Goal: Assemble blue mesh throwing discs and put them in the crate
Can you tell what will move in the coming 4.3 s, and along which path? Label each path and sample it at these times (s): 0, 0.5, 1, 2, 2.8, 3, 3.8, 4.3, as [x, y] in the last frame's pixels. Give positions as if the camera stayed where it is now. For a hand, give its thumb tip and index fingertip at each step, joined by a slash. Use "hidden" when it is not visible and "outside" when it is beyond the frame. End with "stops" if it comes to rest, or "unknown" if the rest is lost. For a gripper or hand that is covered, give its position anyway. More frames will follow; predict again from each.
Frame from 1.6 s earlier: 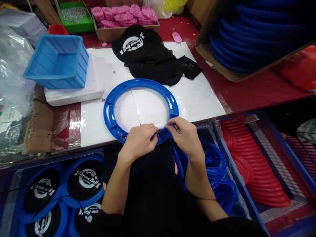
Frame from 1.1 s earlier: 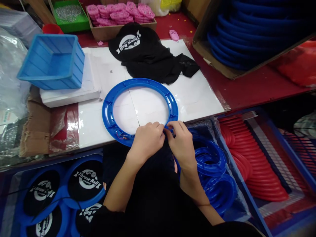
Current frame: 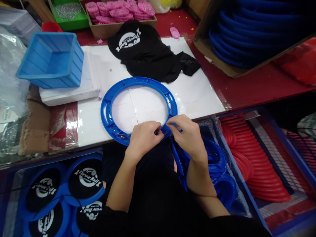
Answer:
right hand: [170, 123]/[166, 127] [167, 122]/[162, 122] [169, 122]/[164, 120] [168, 120]/[167, 120] [167, 122]/[165, 118] [165, 120]/[162, 117] [172, 119]/[170, 119] [167, 117]/[167, 118]

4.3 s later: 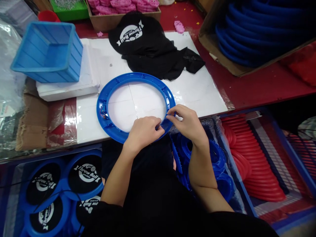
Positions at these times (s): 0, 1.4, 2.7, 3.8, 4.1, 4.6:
left hand: [159, 127]/[157, 132] [156, 131]/[153, 135] [157, 127]/[156, 130] [159, 124]/[158, 124] [157, 126]/[155, 129] [155, 128]/[153, 131]
right hand: [168, 116]/[168, 117] [168, 118]/[168, 121] [169, 126]/[171, 128] [164, 123]/[166, 125] [168, 121]/[167, 123] [164, 117]/[165, 118]

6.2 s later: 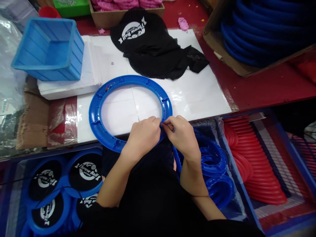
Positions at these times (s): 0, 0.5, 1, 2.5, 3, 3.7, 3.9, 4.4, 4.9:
right hand: [163, 124]/[164, 128] [167, 126]/[169, 127] [164, 116]/[168, 119] [164, 118]/[164, 121] [167, 119]/[165, 123] [164, 118]/[164, 121] [164, 118]/[163, 121] [165, 120]/[165, 123] [163, 126]/[165, 130]

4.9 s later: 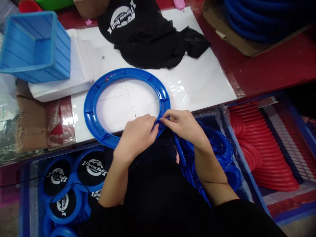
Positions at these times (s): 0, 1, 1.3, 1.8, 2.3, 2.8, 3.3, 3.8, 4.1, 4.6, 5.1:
left hand: [155, 126]/[153, 128] [159, 120]/[155, 120] [157, 120]/[156, 122] [155, 124]/[155, 128] [158, 120]/[156, 120] [156, 121]/[155, 122] [153, 124]/[153, 126] [157, 119]/[156, 120] [154, 123]/[154, 126] [155, 124]/[153, 127] [156, 118]/[156, 119]
right hand: [160, 120]/[163, 124] [163, 114]/[161, 118] [165, 121]/[160, 124] [161, 108]/[160, 111] [164, 113]/[164, 117] [166, 110]/[165, 114] [162, 111]/[161, 114] [164, 118]/[160, 121] [165, 112]/[164, 115] [162, 113]/[161, 115] [167, 113]/[166, 115]

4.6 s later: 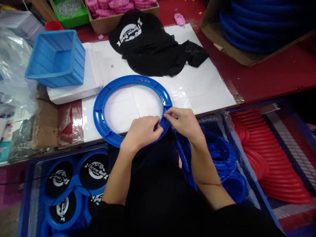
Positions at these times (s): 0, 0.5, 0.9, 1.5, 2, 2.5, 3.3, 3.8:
left hand: [159, 125]/[157, 129] [160, 121]/[159, 121] [160, 122]/[159, 124] stops
right hand: [165, 116]/[164, 118] [171, 115]/[169, 118] [166, 106]/[166, 109] [164, 109]/[165, 109] [167, 111]/[168, 113] [165, 108]/[167, 111] [172, 112]/[168, 115] [169, 108]/[167, 113]

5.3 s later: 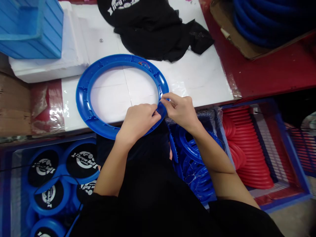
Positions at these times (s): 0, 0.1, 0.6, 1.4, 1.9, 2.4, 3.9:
left hand: [155, 112]/[152, 117] [155, 112]/[153, 117] [154, 112]/[153, 116] [155, 112]/[153, 115] [155, 113]/[153, 117] [155, 113]/[154, 116] [151, 121]/[155, 114]
right hand: [163, 100]/[159, 101] [163, 100]/[160, 101] [165, 101]/[165, 103] [165, 100]/[162, 102] [167, 104]/[167, 108] [162, 98]/[163, 103] [160, 95]/[160, 100]

